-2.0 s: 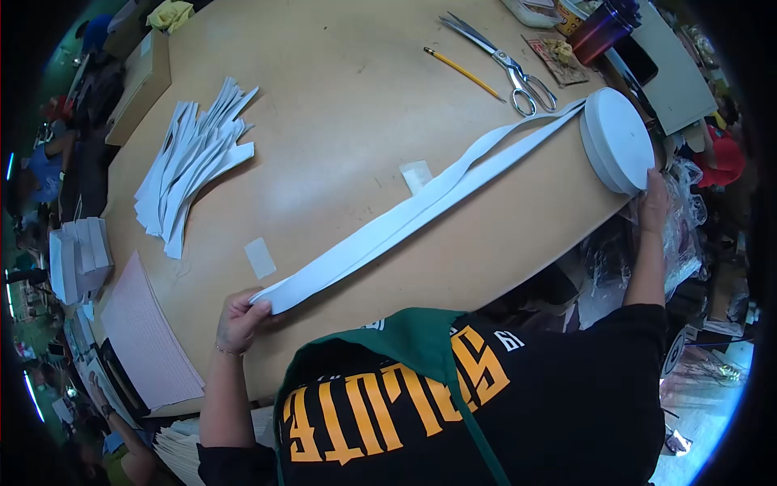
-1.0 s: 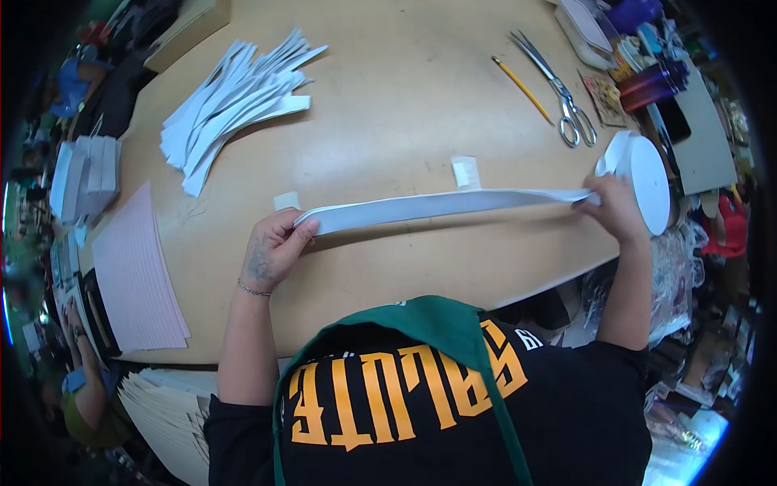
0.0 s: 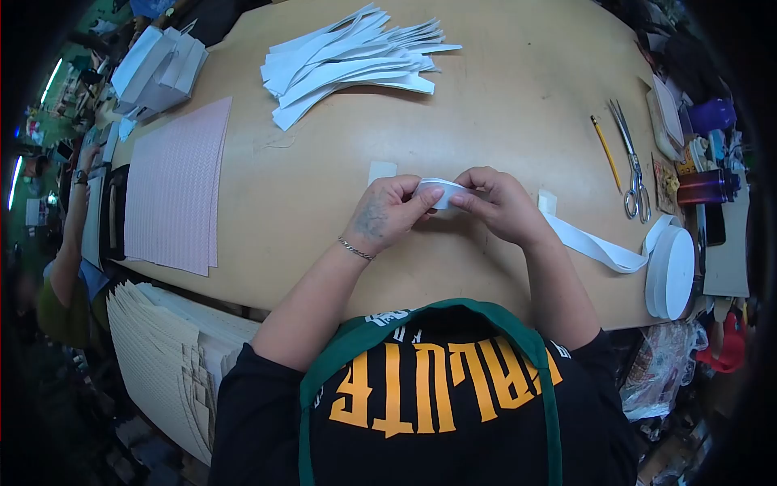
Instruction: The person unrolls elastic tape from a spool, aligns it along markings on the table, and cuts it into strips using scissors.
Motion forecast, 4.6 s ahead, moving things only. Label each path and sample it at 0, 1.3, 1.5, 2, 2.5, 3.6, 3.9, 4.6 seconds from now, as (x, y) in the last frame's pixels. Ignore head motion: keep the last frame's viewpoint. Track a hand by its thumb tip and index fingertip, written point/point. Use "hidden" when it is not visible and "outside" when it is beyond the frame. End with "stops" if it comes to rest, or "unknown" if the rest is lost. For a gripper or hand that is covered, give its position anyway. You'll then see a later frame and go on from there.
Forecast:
long white elastic tape: (566, 233) (568, 236) (569, 236) (568, 233) (564, 229) (578, 224) (531, 210) (520, 206)
left hand: (437, 189)/(440, 200) (434, 181)/(435, 190) (432, 179)/(435, 192) (426, 183)/(429, 191) (428, 184)/(426, 188) (417, 180)/(414, 190) (419, 177)/(418, 193) (383, 196)/(376, 189)
right hand: (453, 199)/(454, 196) (458, 188)/(464, 188) (457, 188)/(464, 187) (459, 190)/(465, 190) (456, 194)/(461, 197) (513, 218)/(517, 192) (442, 209)/(443, 186) (427, 200)/(422, 187)

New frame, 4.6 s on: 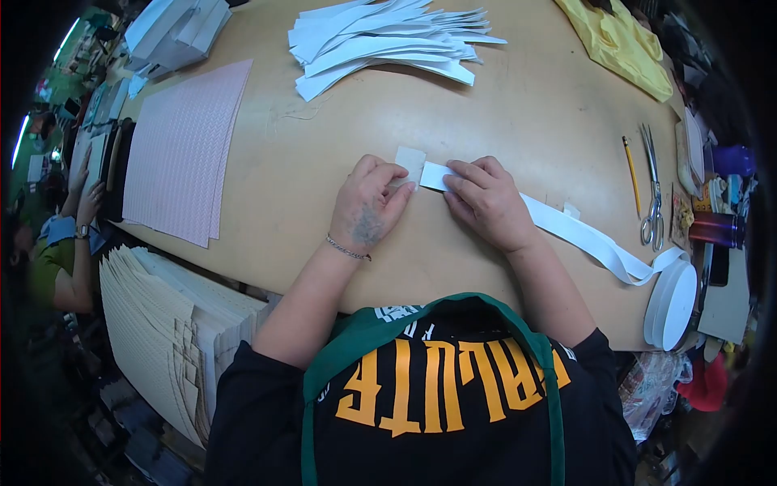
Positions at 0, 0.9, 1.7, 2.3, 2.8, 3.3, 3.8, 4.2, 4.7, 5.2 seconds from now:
long white elastic tape: (549, 219) (538, 215) (535, 214) (532, 213) (536, 213) (537, 213) stops
left hand: (409, 185)/(402, 177) (415, 188)/(413, 181) (414, 187)/(411, 182) (414, 187)/(413, 179) (415, 185)/(416, 175) (412, 186)/(414, 171) (416, 185)/(414, 173) (415, 183)/(413, 173) (410, 180)/(412, 173) (409, 186)/(420, 170)
right hand: (454, 196)/(452, 182) (451, 194)/(440, 177) (452, 196)/(432, 173) stops

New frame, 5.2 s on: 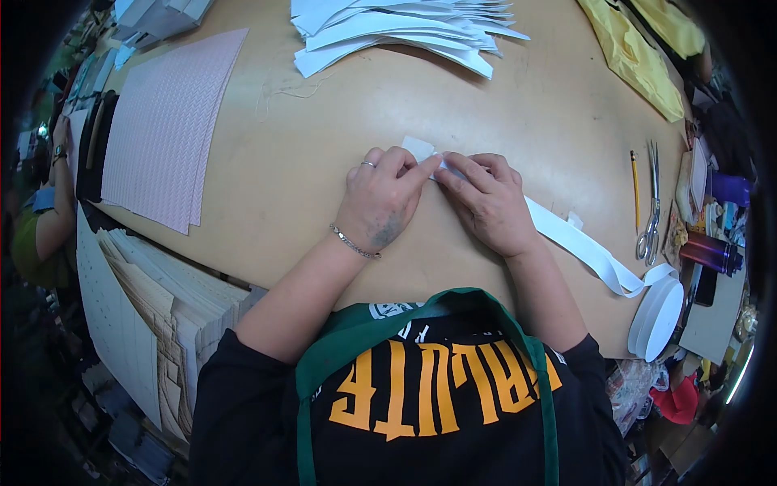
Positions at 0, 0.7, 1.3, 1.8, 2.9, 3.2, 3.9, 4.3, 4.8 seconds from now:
long white elastic tape: (554, 227) (580, 243) (574, 241) (568, 229) (584, 238) (579, 233) (572, 230) (582, 236) (579, 236)
left hand: (414, 181)/(428, 165) (431, 186)/(443, 170) (432, 202)/(433, 179) (432, 202)/(430, 180) (436, 197)/(440, 176) (428, 192)/(443, 172) (516, 269)/(531, 221) (515, 270)/(528, 218) (515, 275)/(531, 218)
right hand: (456, 197)/(443, 172) (467, 204)/(471, 191) (587, 266)/(598, 245) (604, 251)/(607, 244) (516, 254)/(555, 230) unknown

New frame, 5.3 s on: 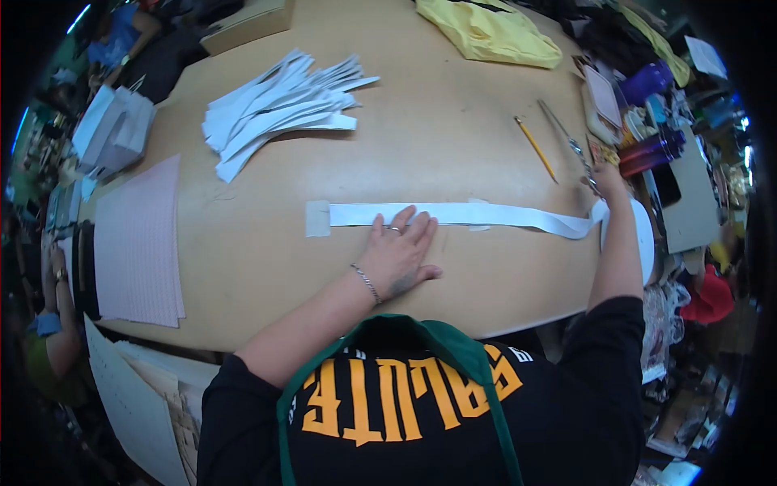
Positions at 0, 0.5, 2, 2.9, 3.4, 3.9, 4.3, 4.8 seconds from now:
silver scissors: (575, 149) (516, 311) (482, 277) (479, 278) (477, 279) (480, 285) (571, 201) (573, 152)
long white elastic tape: (481, 214) (483, 214) (490, 215) (490, 216) (491, 216) (492, 215) (543, 221) (543, 221)
right hand: (587, 180)/(590, 184) (519, 352)/(519, 360) (475, 311)/(470, 336) (473, 310)/(464, 331) (467, 311)/(464, 330) (473, 327)/(474, 334) (555, 234)/(569, 252) (576, 178)/(587, 171)

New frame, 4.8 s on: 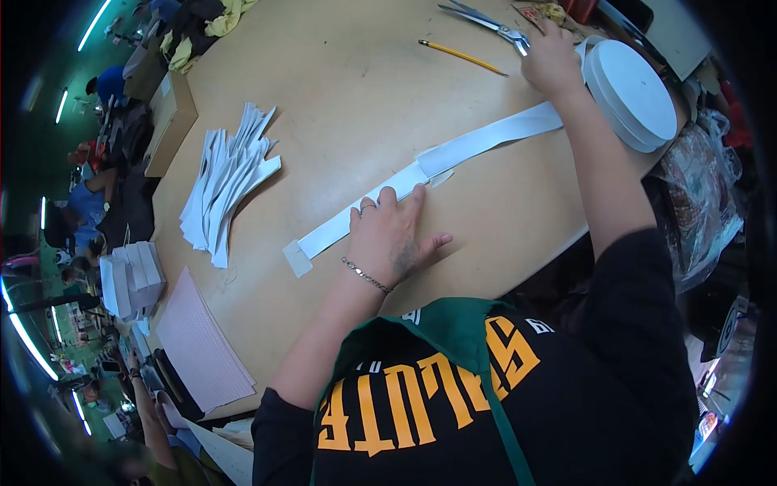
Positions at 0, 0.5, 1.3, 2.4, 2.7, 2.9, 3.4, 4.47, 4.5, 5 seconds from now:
long white elastic tape: (507, 129) (548, 123) (499, 133) (455, 133) (476, 128) (496, 126) (536, 113) (471, 183) (471, 182) (483, 160)
short white elastic strip: (362, 207) (374, 204) (338, 225) (190, 163) (195, 190) (214, 173) hidden hidden hidden hidden
left hand: (440, 237)/(414, 187) (440, 232)/(416, 180) (439, 247)/(400, 198) (180, 193)/(184, 186) (253, 159)/(241, 137) (439, 169)/(419, 112) (475, 149)/(478, 141) (333, 307)/(347, 297) (330, 308)/(345, 298) (355, 270)/(362, 256)
right hand: (525, 57)/(531, 41) (471, 129)/(471, 108) (418, 185)/(403, 167) (412, 106)/(406, 77) (472, 134)/(464, 102) (507, 109)/(501, 80) (604, 108)/(614, 73) (595, 140)/(599, 99) (593, 136)/(595, 96) (534, 151)/(524, 109)

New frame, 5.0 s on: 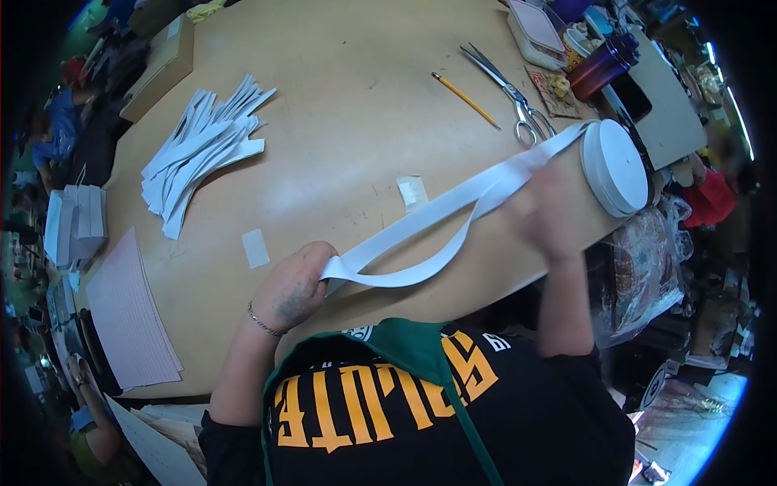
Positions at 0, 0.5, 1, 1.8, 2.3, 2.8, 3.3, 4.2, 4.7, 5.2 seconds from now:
long white elastic tape: (467, 200) (460, 197) (431, 204) (375, 221) (412, 218) (431, 206) (428, 209) (436, 197) (391, 218) (387, 219)
left hand: (321, 274)/(331, 262) (323, 255)/(329, 244) (337, 254)/(332, 234) (281, 248)/(282, 251) (270, 253)/(285, 251) (271, 255)/(278, 256) (268, 253)/(274, 256) (272, 257)/(279, 266) (274, 265)/(282, 263) (276, 256)/(284, 255)
right hand: (510, 203)/(514, 166) (530, 179)/(540, 169) (339, 265)/(311, 216) (337, 246)/(344, 243) (331, 242)/(339, 240) (346, 277)/(358, 250) (562, 193)/(571, 188) (349, 253)/(344, 233) (297, 264)/(289, 245) (298, 248)/(299, 241)

